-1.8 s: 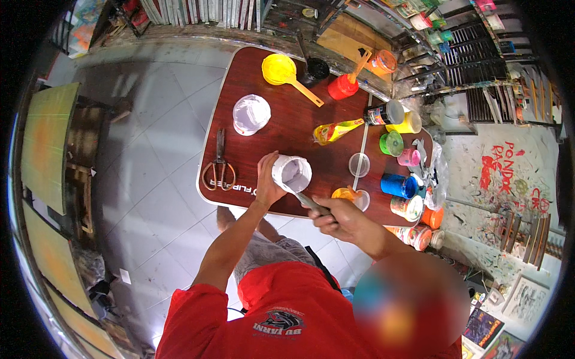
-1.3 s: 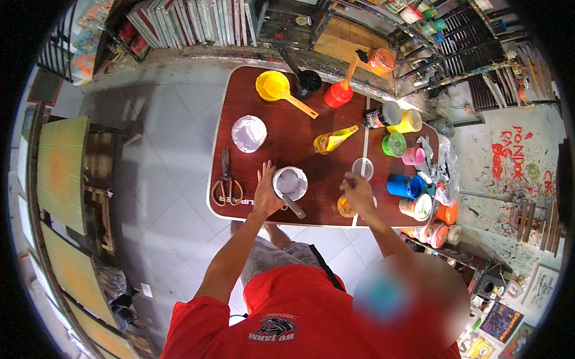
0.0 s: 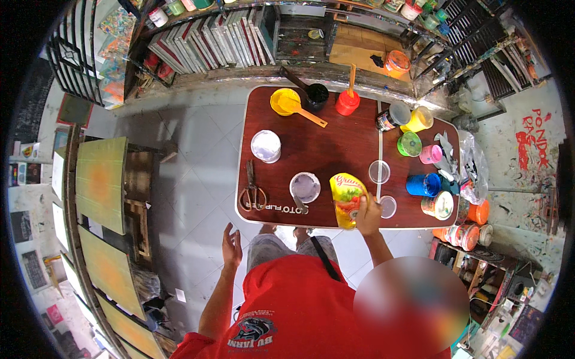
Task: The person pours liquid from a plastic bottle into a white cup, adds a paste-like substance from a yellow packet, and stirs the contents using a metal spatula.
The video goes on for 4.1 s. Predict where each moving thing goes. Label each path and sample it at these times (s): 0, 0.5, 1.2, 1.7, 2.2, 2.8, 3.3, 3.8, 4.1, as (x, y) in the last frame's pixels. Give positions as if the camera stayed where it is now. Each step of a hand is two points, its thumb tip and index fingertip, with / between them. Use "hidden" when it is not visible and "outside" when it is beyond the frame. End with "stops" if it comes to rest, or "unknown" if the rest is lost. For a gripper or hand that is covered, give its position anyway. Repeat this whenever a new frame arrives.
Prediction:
yellow plastic pouch: (348, 199) (334, 208) (335, 211) (333, 213) (332, 213) (335, 211) (334, 213) (333, 211) (333, 209)
white cup of paste: (266, 146) (266, 146) (266, 146) (266, 146) (266, 146) (266, 146) (267, 147) (281, 159) (284, 159)
left hand: (238, 233)/(229, 223) (231, 232)/(226, 224) (223, 237)/(220, 231) (225, 242)/(222, 238) (224, 244)/(222, 240) (236, 227)/(226, 219) (280, 163)/(244, 138) (290, 173)/(264, 147) (291, 173)/(265, 144)
right hand: (361, 197)/(359, 194) (342, 212)/(346, 199) (345, 216)/(349, 207) (342, 217)/(347, 212) (343, 217)/(347, 212) (342, 219)/(348, 206) (345, 218)/(344, 209) (339, 214)/(343, 207) (342, 214)/(343, 205)

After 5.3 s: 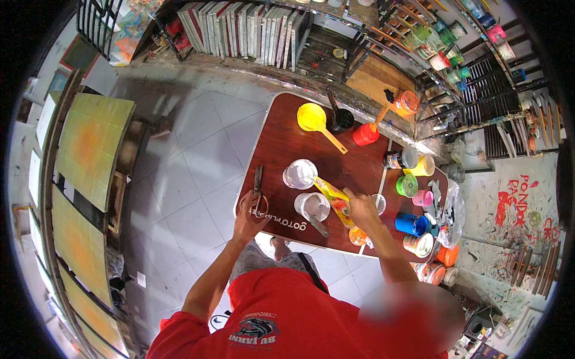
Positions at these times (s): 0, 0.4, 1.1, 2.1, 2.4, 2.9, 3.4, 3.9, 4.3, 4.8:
yellow plastic pouch: (336, 200) (336, 200) (337, 201) (338, 199) (338, 199) (337, 197) (334, 193) (362, 181) (368, 177) (372, 181)
left hand: (268, 218)/(249, 190) (255, 222)/(232, 193) (247, 228)/(223, 201) (233, 227)/(210, 206) (231, 226)/(209, 207) (227, 225)/(206, 209) (222, 225)/(204, 212) (216, 231)/(200, 219) (230, 235)/(218, 221) (306, 219)/(297, 197)
right hand: (346, 202)/(344, 191) (347, 203)/(344, 188) (347, 204)/(345, 192) (349, 202)/(345, 190) (349, 201)/(345, 189) (348, 200)/(344, 187) (346, 201)/(345, 185) (373, 193)/(372, 192) (371, 184)/(366, 183) (312, 233)/(326, 212)

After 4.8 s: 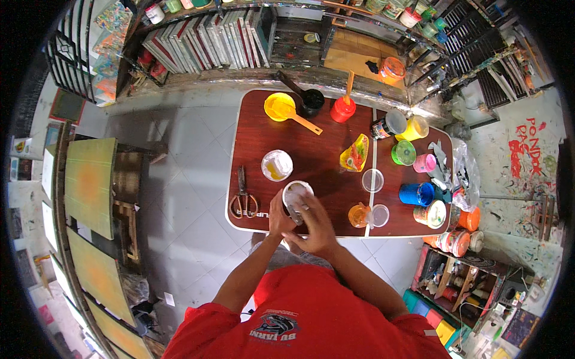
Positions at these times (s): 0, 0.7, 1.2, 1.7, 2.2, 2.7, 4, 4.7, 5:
white cup of paste: (296, 197) (310, 215) (297, 231) (315, 237) (317, 234) (311, 236) (283, 257) (275, 261) (270, 263)
metal spatula: (297, 212) (351, 225) (356, 287) (350, 316) (351, 306) (354, 300) (287, 350) (277, 358) (283, 352)
left hand: (298, 211)/(283, 190) (292, 233)/(284, 200) (270, 212)/(299, 207) (287, 210)/(310, 204) (287, 212)/(313, 208) (282, 217)/(307, 212) (264, 230)/(288, 231) (254, 233)/(281, 234) (250, 232)/(279, 236)
right hand: (293, 224)/(300, 200) (417, 194)/(386, 206) (418, 305)/(383, 283) (339, 343)/(342, 303) (352, 331)/(341, 299) (372, 340)/(352, 300) outside/(282, 340) outside/(274, 340) outside/(288, 349)

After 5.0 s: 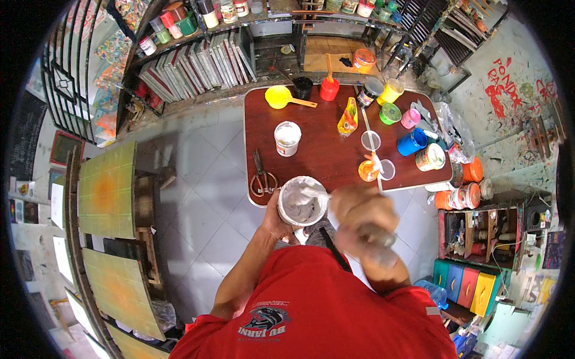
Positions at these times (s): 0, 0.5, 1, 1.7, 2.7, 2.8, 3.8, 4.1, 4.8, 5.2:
white cup of paste: (303, 202) (296, 204) (319, 196) (337, 182) (340, 169) (337, 167) (335, 169) (342, 172) (348, 176) (352, 179)
metal spatula: (346, 210) (319, 242) (383, 180) (422, 185) (419, 168) (410, 170) (408, 167) (411, 168) (446, 151) (441, 146)
left hand: (278, 186)/(305, 185) (279, 184)/(302, 183) (298, 179)/(321, 180) (314, 170)/(336, 167) (319, 153)/(339, 153) (317, 152)/(338, 151) (309, 156)/(332, 150) (320, 161)/(339, 155) (329, 163)/(348, 159) (323, 160)/(339, 155)
right hand: (379, 257)/(348, 229) (369, 282)/(335, 259) (429, 235)/(389, 211) (435, 198)/(409, 194) (448, 192)/(421, 178) (451, 198)/(421, 185) (444, 203)/(421, 189) (412, 180)/(401, 174) (476, 174)/(434, 163) (461, 181)/(429, 158)

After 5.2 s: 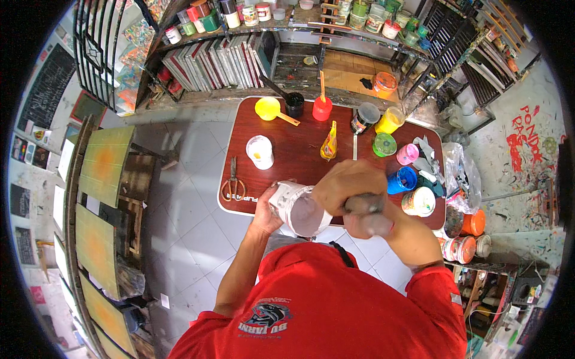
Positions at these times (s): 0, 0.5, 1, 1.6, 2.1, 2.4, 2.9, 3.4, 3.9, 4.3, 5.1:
white cup of paste: (300, 208) (298, 195) (301, 196) (303, 196) (277, 216) (297, 199) (293, 197) (298, 201) (306, 215) (304, 207) (297, 212)
metal spatula: (350, 203) (336, 219) (327, 231) (340, 195) (319, 229) (335, 177) (352, 223) (331, 236) (333, 207) (328, 217) (318, 212)
left hand: (273, 182)/(294, 180) (270, 172)/(292, 165) (282, 169)/(299, 170) (278, 180)/(297, 176) (280, 193)/(295, 194) (264, 190)/(283, 188) (259, 181)/(279, 175) (275, 189)/(303, 185) (284, 194)/(307, 194) (283, 189)/(307, 188) (279, 193)/(303, 193)
right hand: (358, 258)/(334, 213) (358, 276)/(351, 249) (320, 268)/(343, 260) (373, 180)/(366, 198) (281, 247)/(302, 237) (348, 150)/(344, 178) (394, 203)/(380, 225) (327, 211)/(324, 234) (325, 197)/(324, 190) (314, 209)/(320, 224) (308, 203)/(318, 220)

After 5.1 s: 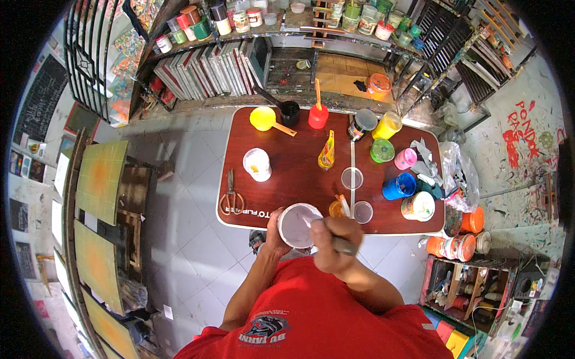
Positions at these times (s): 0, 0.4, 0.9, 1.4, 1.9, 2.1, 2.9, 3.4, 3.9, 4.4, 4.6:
white cup of paste: (299, 225) (304, 220) (296, 219) (275, 211) (277, 216) (270, 214) (278, 216) (282, 225) (274, 212) (284, 223) (285, 225)
metal spatula: (323, 232) (335, 252) (321, 234) (284, 232) (268, 228) (266, 198) (251, 241) (289, 210) (278, 240) (282, 240) (302, 207)
left hand: (280, 208)/(304, 206) (281, 207)/(305, 206) (272, 202)/(299, 203) (256, 191)/(279, 192) (261, 193)/(286, 198) (254, 189)/(279, 197) (259, 194)/(281, 201) (262, 201)/(285, 210) (260, 194)/(283, 201) (267, 194)/(289, 204) (264, 199)/(285, 210)
right hand: (312, 224)/(323, 240) (325, 246)/(334, 264) (329, 236)/(332, 256) (286, 207)/(293, 233) (255, 211)/(266, 232) (288, 190)/(289, 215) (251, 240)/(266, 255) (286, 213)/(295, 233) (275, 251)/(292, 264) (266, 238)/(285, 253) (296, 211)/(298, 220)

